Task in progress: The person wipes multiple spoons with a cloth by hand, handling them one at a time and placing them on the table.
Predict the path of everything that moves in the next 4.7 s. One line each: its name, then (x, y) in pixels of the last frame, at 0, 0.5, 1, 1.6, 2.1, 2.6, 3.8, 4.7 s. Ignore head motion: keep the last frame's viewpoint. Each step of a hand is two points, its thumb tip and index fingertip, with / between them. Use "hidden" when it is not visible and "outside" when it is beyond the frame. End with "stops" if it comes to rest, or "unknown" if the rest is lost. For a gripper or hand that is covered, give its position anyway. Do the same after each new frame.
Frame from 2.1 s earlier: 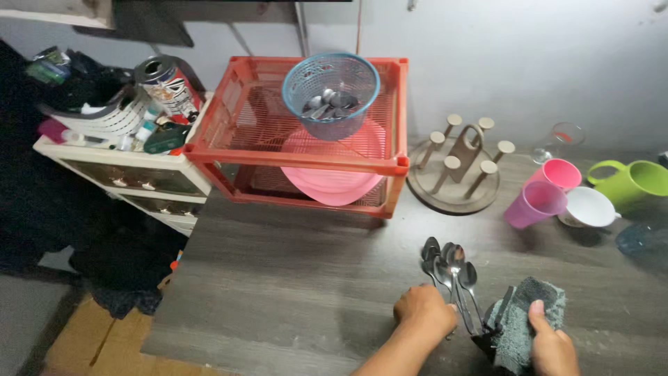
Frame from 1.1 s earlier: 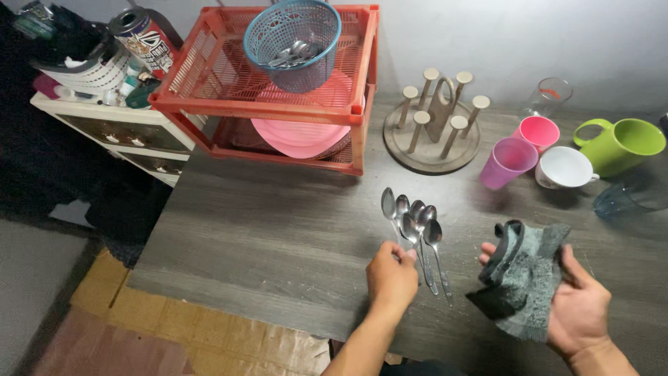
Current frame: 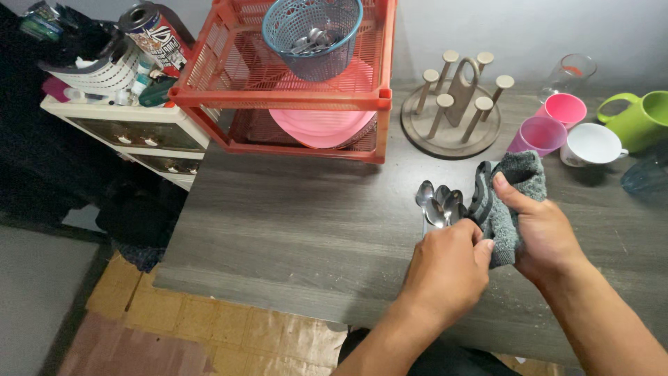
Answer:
grey-green cloth: (505, 204) (517, 204) (498, 212) (486, 256) (496, 235) (531, 212) (473, 195) (534, 194)
metal spoon: (480, 226) (476, 232) (464, 208) (453, 182) (477, 172) (521, 130) (490, 163) (510, 213)
left hand: (492, 242)/(481, 242) (470, 254)/(462, 264) (474, 232)/(460, 242) (469, 145)/(445, 164) (481, 200)/(475, 190) (496, 164)/(494, 152) (477, 194)/(463, 193) (488, 234)/(473, 223)
right hand: (502, 180)/(488, 187) (505, 186)/(497, 187) (498, 193)/(474, 197) (472, 243)/(462, 248) (488, 227)/(477, 220) (594, 178)/(532, 166) (485, 181)/(457, 187) (553, 167)/(535, 163)

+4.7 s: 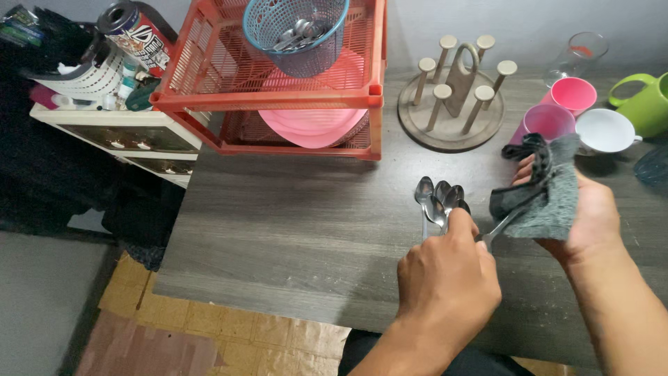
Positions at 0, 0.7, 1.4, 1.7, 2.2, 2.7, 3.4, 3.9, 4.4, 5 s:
grey-green cloth: (539, 190) (498, 166) (534, 174) (556, 165) (544, 190) (515, 182) (532, 192) (538, 189) (557, 194) (525, 192)
metal spoon: (509, 218) (523, 136) (502, 213) (506, 218) (526, 155) (538, 156) (499, 221) (490, 218) (560, 160) (504, 213)
left hand: (485, 246)/(468, 232) (495, 186)/(473, 178) (495, 236)/(476, 224) (478, 252)/(462, 237) (507, 201)/(482, 189) (503, 217)/(481, 202) (498, 244)/(477, 229) (465, 249)/(447, 240) (521, 203)/(501, 205) (491, 234)/(467, 232)
right hand: (559, 159)/(539, 157) (508, 185)/(475, 177) (541, 170)/(509, 168) (575, 150)/(546, 138) (563, 191)/(516, 174) (521, 191)/(499, 186) (544, 184)/(516, 172) (558, 177)/(531, 172) (530, 234)/(537, 191) (550, 171)/(523, 173)

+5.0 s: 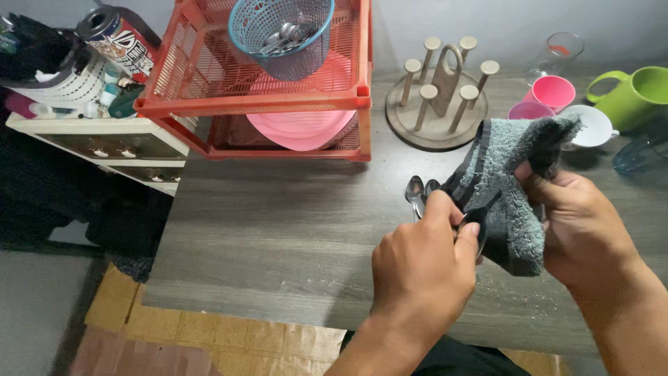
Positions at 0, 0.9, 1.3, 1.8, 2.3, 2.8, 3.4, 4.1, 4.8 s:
grey-green cloth: (507, 186) (507, 180) (586, 162) (481, 187) (491, 187) (511, 176) (572, 143) (502, 179) (510, 193)
metal spoon: (488, 207) (462, 216) (472, 210) (512, 149) (498, 162) (481, 205) (487, 208) (530, 138) (485, 209)
left hand: (477, 228)/(454, 227) (439, 244)/(422, 242) (439, 243)/(424, 243) (481, 198)/(464, 198) (474, 206)/(455, 202) (471, 222)/(454, 220) (450, 242)/(435, 240) (494, 191)/(476, 187) (480, 230)/(459, 225)
right hand: (529, 165)/(505, 168) (525, 152)/(504, 159) (606, 143)/(565, 141) (504, 195)/(468, 196) (500, 170)/(477, 178) (532, 140)/(501, 148) (592, 119)/(560, 117) (515, 178)/(490, 178) (540, 165)/(515, 169)

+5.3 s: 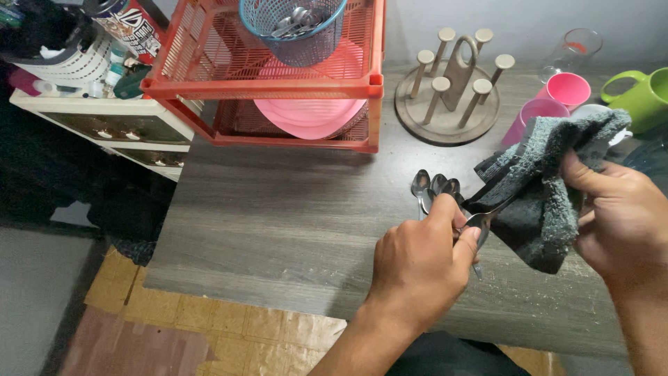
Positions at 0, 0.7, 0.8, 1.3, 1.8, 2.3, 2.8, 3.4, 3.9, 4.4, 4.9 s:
grey-green cloth: (543, 183) (570, 183) (544, 195) (513, 198) (515, 196) (564, 191) (584, 188) (480, 199) (488, 207) (556, 181) (525, 190)
metal spoon: (501, 207) (489, 163) (510, 153) (540, 161) (490, 203) (473, 224) (516, 163) (505, 169) (464, 228) (468, 212) (469, 140)
left hand: (480, 233)/(462, 225) (453, 207)/(442, 209) (470, 195)/(455, 200) (489, 211)/(470, 199) (470, 222)/(453, 216) (441, 241)/(424, 234) (473, 204)/(457, 207) (470, 218)/(454, 215) (451, 239)/(439, 241) (426, 239)/(420, 242) (467, 165)/(449, 147)
right hand: (574, 148)/(541, 151) (616, 170)/(575, 162) (582, 181)/(537, 164) (515, 196)/(503, 194) (547, 165)/(537, 180) (599, 160)/(584, 147) (626, 173)/(582, 151) (487, 189)/(459, 197) (517, 170)/(486, 174) (590, 150)/(558, 138) (573, 172)/(524, 146)

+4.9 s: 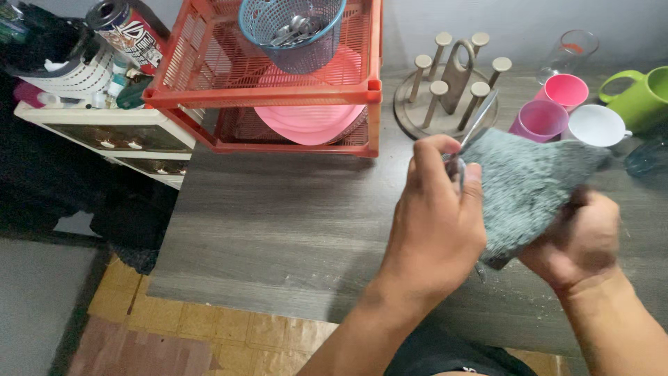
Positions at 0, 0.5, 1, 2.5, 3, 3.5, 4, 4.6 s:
grey-green cloth: (524, 190) (477, 188) (494, 199) (487, 198) (510, 192) (492, 207) (512, 193) (536, 167)
metal spoon: (467, 141) (467, 164) (473, 204) (480, 202) (492, 210) (508, 187) (501, 205) (476, 190)
left hand: (465, 166)/(447, 149) (482, 223)/(471, 182) (455, 222)/(437, 202) (464, 220)/(458, 216) (464, 235)/(460, 229) (483, 221)/(478, 215) (474, 231)/(471, 223) (431, 195)/(432, 215)
right hand: (571, 172)/(521, 147) (495, 180)/(466, 188) (514, 169)/(487, 176) (511, 167)/(484, 174) (543, 159)/(517, 159) (519, 194)/(491, 190) (549, 170)/(522, 167) (519, 194)/(523, 180)

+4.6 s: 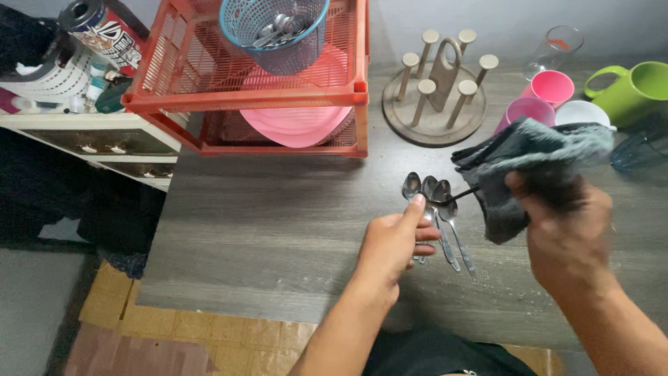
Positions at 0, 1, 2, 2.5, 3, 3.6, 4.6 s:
grey-green cloth: (527, 169) (495, 218) (469, 206) (503, 194) (596, 192) (493, 204) (602, 157)
metal spoon: (468, 192) (440, 148) (456, 225) (461, 227) (443, 191) (478, 226) (455, 210)
left hand: (423, 199)/(424, 219) (429, 165)/(426, 174) (461, 231)/(440, 241) (461, 241)/(445, 246) (441, 216)/(432, 228) (483, 235)/(467, 241) (455, 235)/(442, 243)
right hand: (511, 196)/(515, 182) (533, 195)/(494, 180) (474, 189)/(461, 187) (503, 182)/(499, 176) (623, 163)/(580, 150) (500, 185)/(485, 183) (635, 131)/(597, 117)

